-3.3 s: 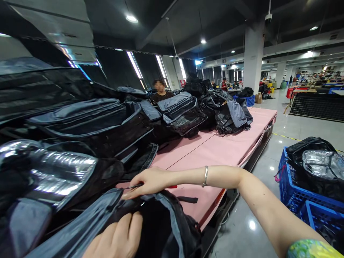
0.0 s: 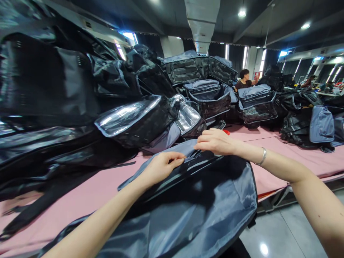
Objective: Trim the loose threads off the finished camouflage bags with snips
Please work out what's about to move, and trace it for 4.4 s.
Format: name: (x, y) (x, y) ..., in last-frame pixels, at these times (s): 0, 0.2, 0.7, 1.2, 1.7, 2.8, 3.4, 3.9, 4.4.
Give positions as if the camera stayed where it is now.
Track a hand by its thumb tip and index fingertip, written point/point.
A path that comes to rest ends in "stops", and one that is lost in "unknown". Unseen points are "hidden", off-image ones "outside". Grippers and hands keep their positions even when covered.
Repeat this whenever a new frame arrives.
camouflage backpack with grey lining: (180, 204) (183, 207) (185, 212) (181, 208) (183, 205) (182, 204) (182, 205) (182, 207) (183, 202)
red-handled thread snips: (219, 134) (198, 153) (192, 161) (204, 153) (205, 151) (226, 146) (220, 152) (218, 153) (238, 137)
left hand: (186, 161)/(187, 163) (186, 165)/(186, 168) (185, 171)/(188, 172) (184, 165)/(187, 165) (197, 164)/(192, 163) (198, 159)/(197, 160) (200, 162)/(193, 168) (202, 162)/(193, 168) (196, 155)/(192, 162)
right hand: (198, 148)/(198, 149) (198, 153)/(195, 153) (194, 160)/(191, 159) (206, 151)/(202, 150) (206, 151)/(203, 148) (213, 153)/(210, 151) (206, 161)/(204, 157) (204, 162)/(203, 159) (228, 149)/(223, 142)

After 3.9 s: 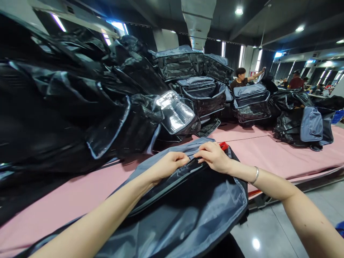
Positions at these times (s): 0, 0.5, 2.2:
camouflage backpack with grey lining: (172, 206) (174, 201) (163, 230)
red-handled thread snips: (211, 151) (231, 135) (292, 238)
left hand: (194, 160)/(185, 167) (187, 153)/(184, 160) unknown
right hand: (197, 160)/(195, 158) (220, 147)/(216, 140) (277, 236)/(298, 244)

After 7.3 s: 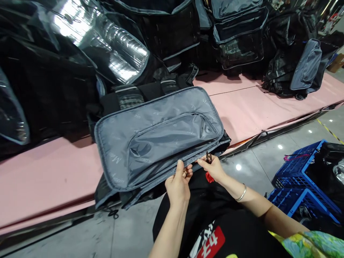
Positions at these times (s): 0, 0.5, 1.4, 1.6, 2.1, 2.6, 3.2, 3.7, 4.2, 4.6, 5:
red-handled thread snips: (209, 166) (210, 167) (210, 165) (210, 165) (207, 165) (205, 167) (202, 159) (202, 165) (210, 162) (202, 163) (201, 163)
left hand: (182, 160)/(186, 167) (194, 162)/(190, 163) (195, 163)/(191, 163) (195, 163)/(191, 163) (195, 164)/(190, 164) (194, 164)/(189, 164) (193, 164)/(190, 163) (192, 164)/(189, 163) stops
right hand: (198, 160)/(197, 163) (207, 169)/(208, 167) (207, 166)/(206, 162) (207, 166)/(206, 162) (204, 167)/(202, 164) (203, 170)/(200, 167) (193, 160)/(194, 158) (194, 162)/(196, 164) (208, 165)/(207, 160) (201, 166)/(201, 162) (200, 166)/(199, 162)

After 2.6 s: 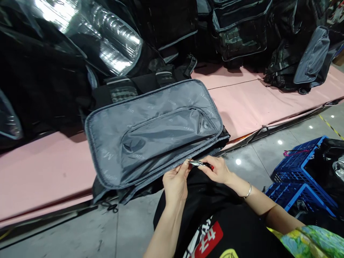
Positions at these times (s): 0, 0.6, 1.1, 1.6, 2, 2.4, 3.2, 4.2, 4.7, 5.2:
camouflage backpack with grey lining: (156, 136) (156, 137) (155, 137) (153, 138) (154, 138) (155, 137) (156, 138) (153, 140) stops
red-handled thread snips: (203, 164) (200, 155) (199, 161) (208, 159) (200, 160) (198, 160) (205, 154) (197, 153) (187, 159) (184, 159)
left hand: (191, 161)/(187, 160) (191, 160)/(187, 160) (189, 161)/(186, 159) (188, 160)/(184, 159) (187, 161)/(187, 160) (187, 160)/(187, 160) (181, 171)/(184, 168) (174, 169)/(172, 172) stops
right hand: (200, 167)/(198, 164) (190, 157)/(191, 155) (192, 158)/(194, 160) (206, 162)/(205, 157) (198, 162)/(198, 159) (197, 163)/(197, 159) (200, 159)/(200, 150) (197, 157)/(193, 152) (187, 162)/(188, 158) (185, 161)/(189, 159)

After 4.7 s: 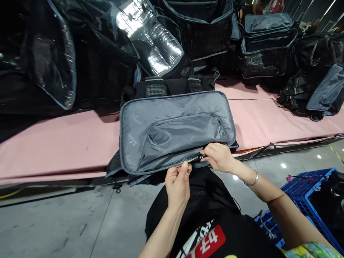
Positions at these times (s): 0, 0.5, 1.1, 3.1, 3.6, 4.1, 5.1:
camouflage backpack with grey lining: (176, 133) (177, 133) (176, 133) (171, 137) (173, 133) (187, 159) (184, 144)
red-handled thread snips: (201, 156) (198, 156) (220, 152) (234, 154) (232, 153) (240, 147) (242, 147)
left hand: (188, 163)/(185, 165) (188, 163)/(185, 165) (191, 159)/(186, 163) (176, 167)/(175, 173) unknown
right hand: (201, 159)/(202, 156) (200, 157)/(202, 157) (218, 153)/(220, 153) (232, 144)/(230, 145) (231, 143)/(231, 147) (235, 150)/(232, 150) (238, 144)/(236, 142)

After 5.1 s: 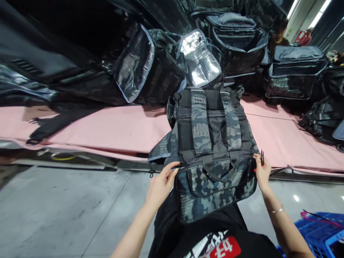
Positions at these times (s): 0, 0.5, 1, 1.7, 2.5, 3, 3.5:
camouflage backpack with grey lining: (210, 147) (208, 145) (208, 141) (209, 136) (209, 134) (206, 133) (209, 135)
red-handled thread snips: (261, 161) (207, 175) (208, 175) (210, 177) (215, 171) (257, 157) (258, 165)
left hand: (178, 170)/(180, 165) (181, 169)/(183, 169) (171, 193)/(171, 193) (191, 167)/(192, 172) (188, 173)/(191, 177) (226, 176)/(232, 165) (223, 167)/(233, 155)
right hand: (258, 157)/(255, 155) (208, 170)/(201, 163) (211, 170)/(203, 170) (206, 178)/(207, 176) (210, 171)/(213, 169) (252, 153)/(253, 154) (258, 156)/(256, 160)

